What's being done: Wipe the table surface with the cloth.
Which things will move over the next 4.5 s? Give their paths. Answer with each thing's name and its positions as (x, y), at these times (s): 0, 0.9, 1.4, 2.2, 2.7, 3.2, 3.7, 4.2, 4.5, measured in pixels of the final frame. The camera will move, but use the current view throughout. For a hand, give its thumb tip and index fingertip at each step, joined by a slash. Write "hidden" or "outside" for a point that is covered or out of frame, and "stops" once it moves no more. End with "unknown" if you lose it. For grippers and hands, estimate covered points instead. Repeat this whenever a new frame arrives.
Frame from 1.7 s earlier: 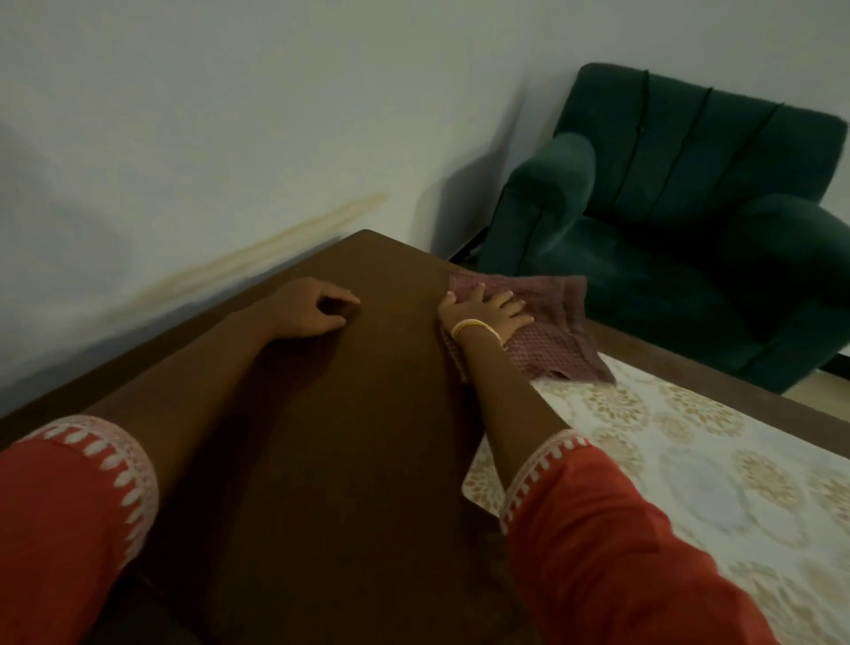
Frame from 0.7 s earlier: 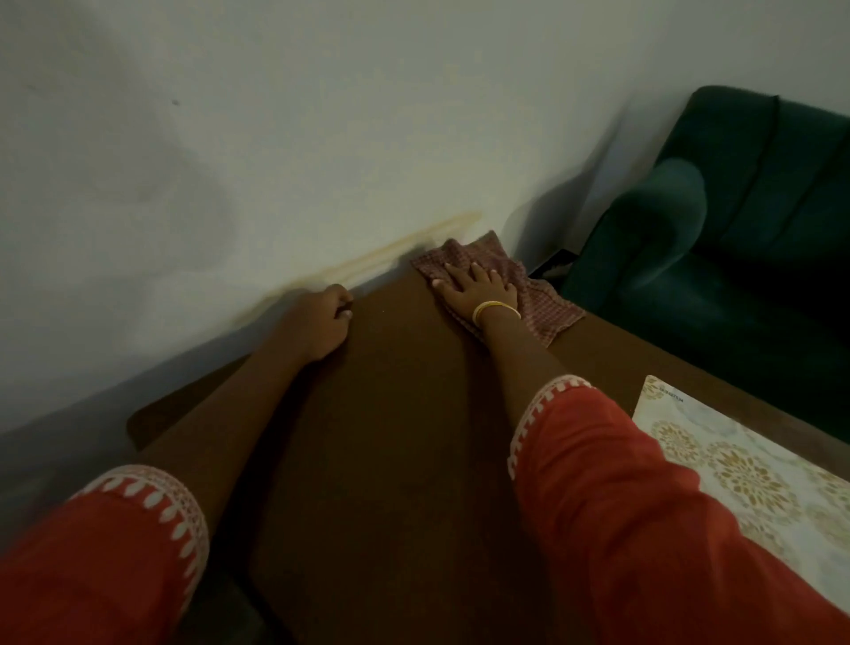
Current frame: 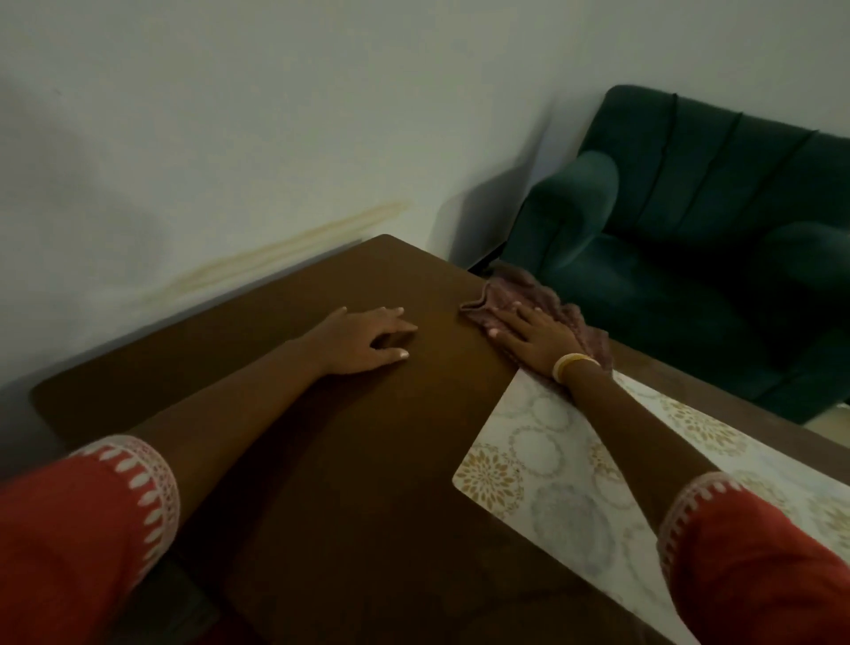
maroon checkered cloth: (538, 322) (470, 528) (486, 534) outside (382, 560) (392, 596) (350, 612) (368, 631) (269, 476)
left hand: (402, 351)/(412, 326) (293, 451)/(316, 415) (286, 470)/(309, 431) (239, 457)/(280, 431) (230, 463)/(268, 424) (197, 477)/(235, 443) (162, 509)/(192, 461) (131, 526)/(152, 461) (114, 515)/(77, 444)
right hand: (494, 330)/(497, 307) (396, 612)/(359, 522) (403, 583)/(403, 478) outside (249, 632)/(281, 552) (254, 638)/(274, 531) outside/(259, 553) outside/(262, 549) (129, 521)/(141, 438)

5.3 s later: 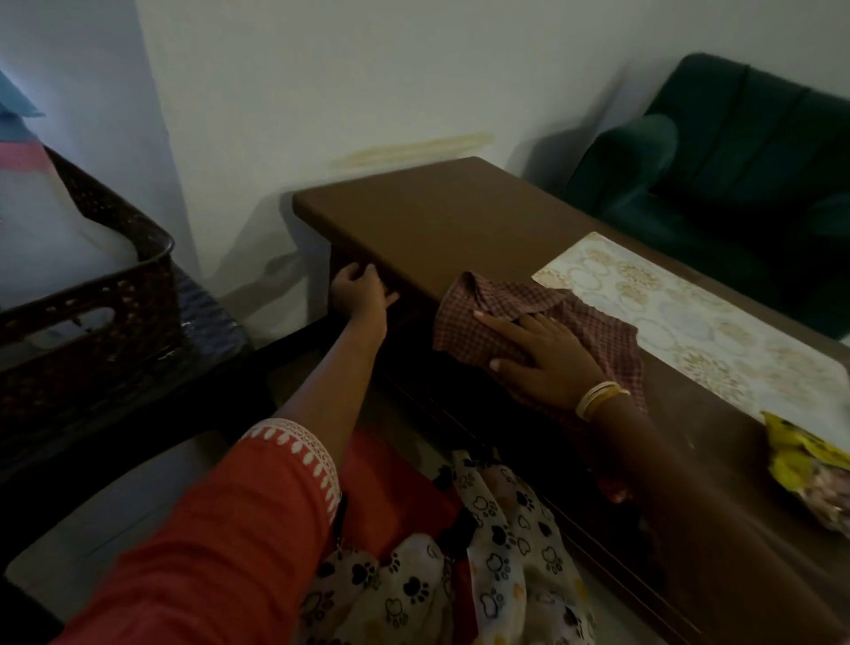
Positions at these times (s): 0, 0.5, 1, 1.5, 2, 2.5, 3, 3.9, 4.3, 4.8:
maroon checkered cloth: (542, 339) (634, 308) (592, 355) (619, 395) (628, 319) (586, 332) (607, 268) (657, 259) (757, 314) (655, 292)
left hand: (370, 269)/(360, 264) (492, 289)/(500, 276) (512, 273)/(523, 266) (507, 278)/(518, 267) (502, 278)/(517, 269) (502, 277)/(510, 257) (530, 263)/(531, 246) (578, 237)/(574, 224) (578, 245)/(580, 234) (553, 259)/(561, 247)
right hand: (493, 355)/(481, 306) (581, 293)/(589, 279) (519, 362)/(514, 321) (553, 404)/(556, 349) (574, 306)/(576, 290) (526, 339)/(514, 307) (561, 262)/(558, 245) (606, 231)/(617, 232) (698, 277)/(717, 280) (608, 317)/(600, 289)

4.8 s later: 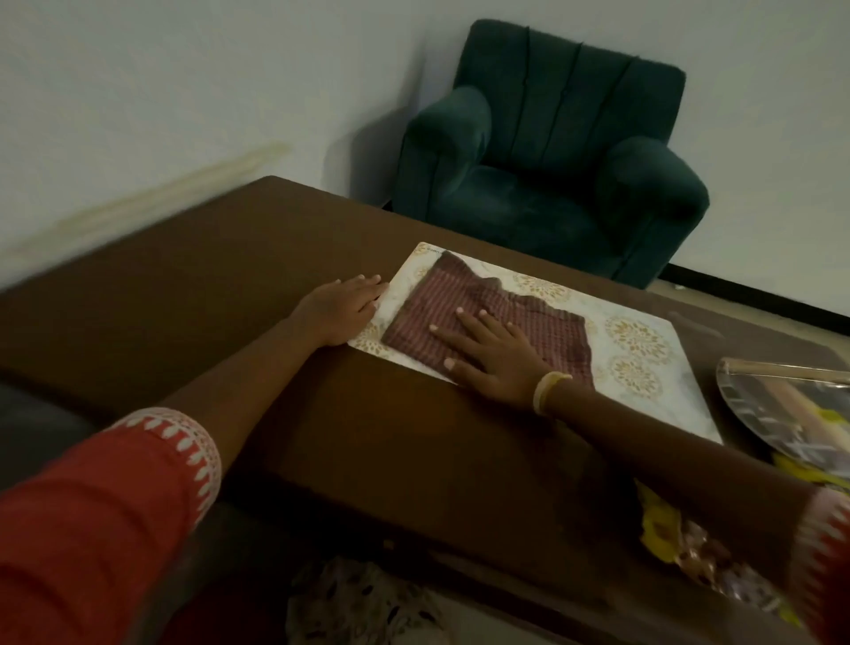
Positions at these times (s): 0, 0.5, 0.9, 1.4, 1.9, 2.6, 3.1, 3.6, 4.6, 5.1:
maroon checkered cloth: (489, 323) (563, 297) (478, 320) (426, 353) (414, 269) (421, 246) (225, 288) (314, 208) (484, 343) (545, 417)
left hand: (376, 302)/(385, 280) (373, 309)/(381, 282) (375, 309)/(383, 285) (318, 356)/(329, 323) (312, 351)/(319, 316) (304, 355)/(310, 330) (126, 299)/(130, 267) (120, 297)/(122, 265) (346, 481)/(328, 428) (390, 530)/(388, 458)
right hand: (448, 368)/(434, 330) (524, 302)/(525, 278) (433, 349)/(423, 314) (390, 386)/(373, 343) (348, 276)/(363, 256) (368, 252)/(385, 235) (157, 346)/(142, 303) (263, 220)/(275, 204) (425, 371)/(430, 333) (496, 457)/(499, 403)

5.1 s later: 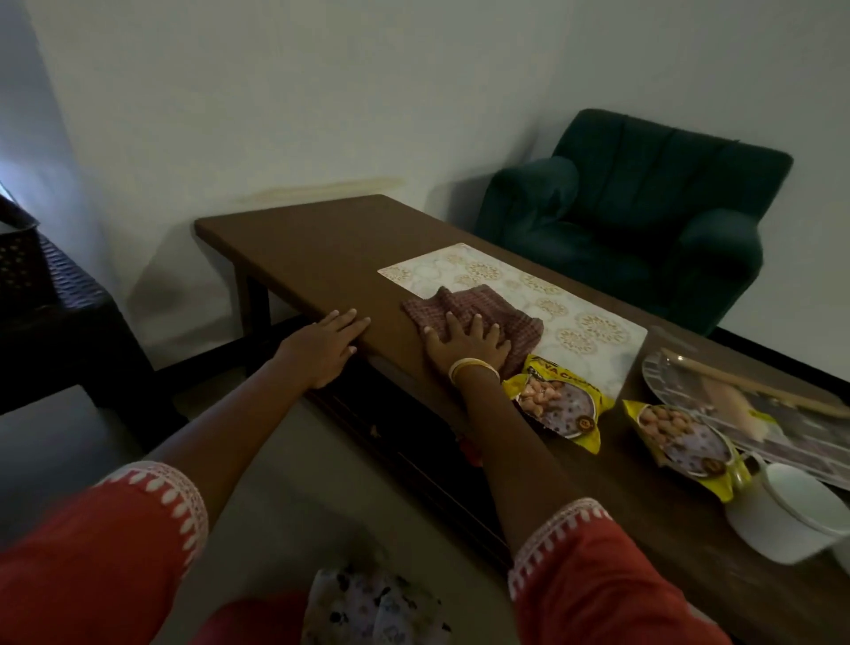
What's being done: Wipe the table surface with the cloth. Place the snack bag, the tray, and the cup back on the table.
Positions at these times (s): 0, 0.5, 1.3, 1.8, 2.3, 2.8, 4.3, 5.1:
maroon checkered cloth: (474, 326) (414, 333) (416, 326) (425, 320) (493, 300) (492, 335) (476, 333) (476, 333)
yellow snack bag: (558, 403) (558, 403) (558, 403) (558, 403) (558, 403) (558, 403) (550, 314) (344, 232)
yellow snack bag: (685, 446) (685, 446) (685, 446) (685, 446) hidden hidden (660, 403) (410, 228)
left hand: (353, 344)/(366, 313) (319, 357)/(337, 311) (327, 360)/(334, 308) (394, 314)/(397, 291) (482, 260)/(481, 270) (470, 313)/(456, 302) (537, 308)/(528, 293) (339, 227)/(331, 223)
right hand: (428, 330)/(451, 317) (352, 356)/(361, 314) (346, 343)/(361, 308) (424, 275)/(426, 292) (517, 257)/(505, 253) (529, 326)/(534, 333) (641, 384)/(633, 357) (418, 240)/(409, 217)

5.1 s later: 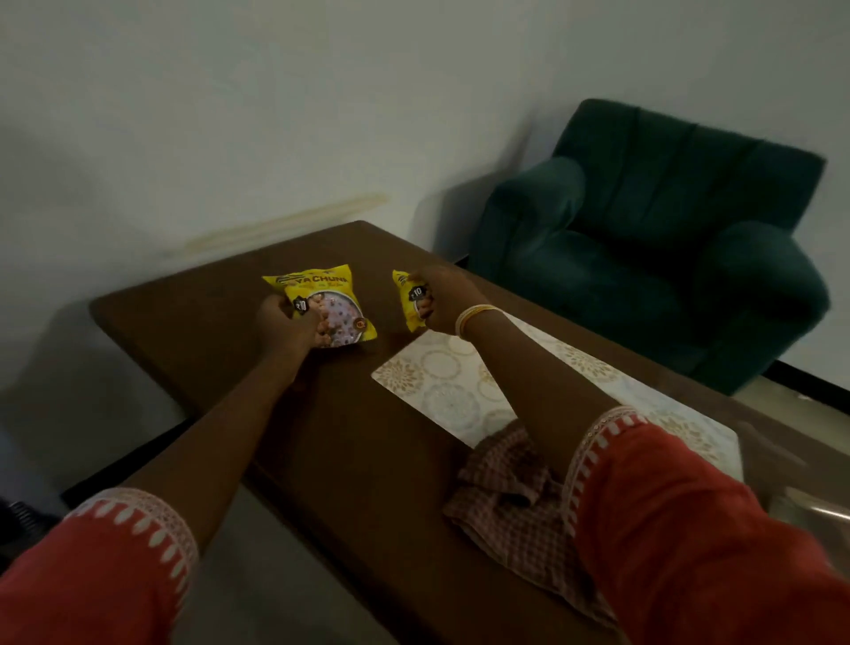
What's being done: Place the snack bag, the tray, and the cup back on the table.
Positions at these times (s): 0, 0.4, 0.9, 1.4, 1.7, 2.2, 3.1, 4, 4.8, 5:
yellow snack bag: (416, 299) (399, 288) (402, 277) stops
brick-patterned serving tray: (817, 519) (817, 519) (817, 519) (817, 519) outside (842, 602) (517, 363) (405, 345) (398, 341) (398, 341)
left hand: (315, 309)/(302, 300) (346, 311)/(294, 284) (519, 355)/(520, 331) (823, 551)/(774, 517) (824, 545)/(794, 528) (769, 535)/(739, 514) (442, 370)/(432, 361) (359, 371)/(311, 341) outside outside
right hand: (428, 319)/(413, 283) (419, 312)/(416, 258) (573, 366)/(577, 332) outside outside outside (586, 378)/(602, 387) (490, 369)/(484, 376) outside outside

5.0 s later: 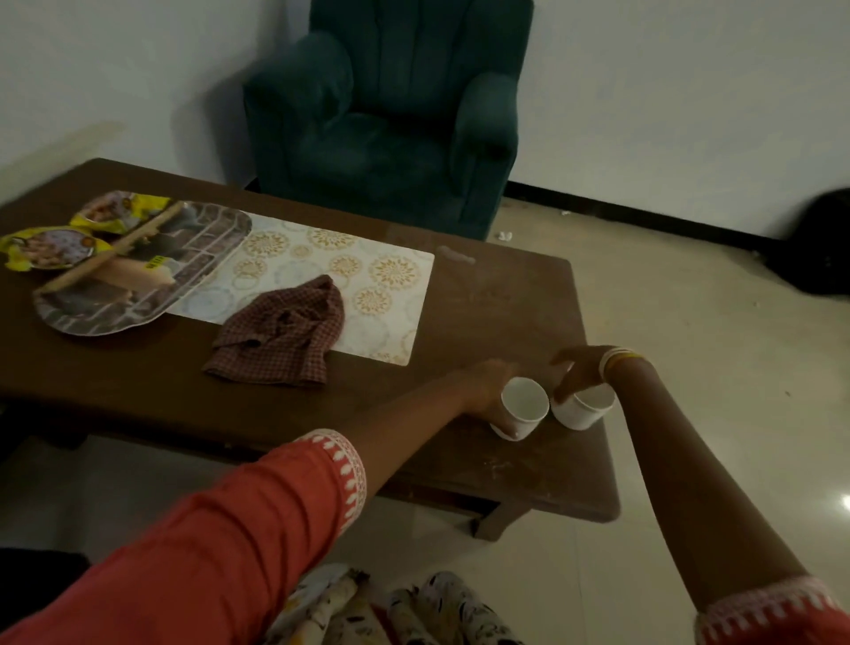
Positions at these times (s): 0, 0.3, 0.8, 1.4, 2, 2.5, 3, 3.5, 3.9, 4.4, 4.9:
maroon checkered cloth: (282, 334) (282, 334) (282, 334) (282, 334) (282, 334) (367, 252) (304, 326) (360, 278) (394, 294) (462, 246) (458, 243)
white mug: (521, 407) (495, 377) (288, 265) (138, 249) (131, 254) stops
white mug: (583, 403) (551, 378) (363, 256) (202, 220) (208, 225) stops
left hand: (521, 439)/(524, 383) (500, 401)/(496, 352) (295, 273)/(275, 240) (153, 257)/(125, 236) (190, 269)/(180, 245) (239, 306)/(247, 282) (240, 304)/(249, 281) (237, 302)/(249, 284) (342, 265)/(351, 250) (356, 274)/(358, 255) (354, 272)/(357, 253)
right hand: (558, 399)/(559, 362) (534, 381)/(540, 350) (336, 264)/(357, 232) (189, 228)/(189, 196) (225, 301)/(226, 297) (331, 265)/(330, 247) (289, 357)/(264, 334) (324, 302)/(314, 277) (376, 322)/(361, 300) (408, 242)/(427, 233) (429, 230)/(441, 234)

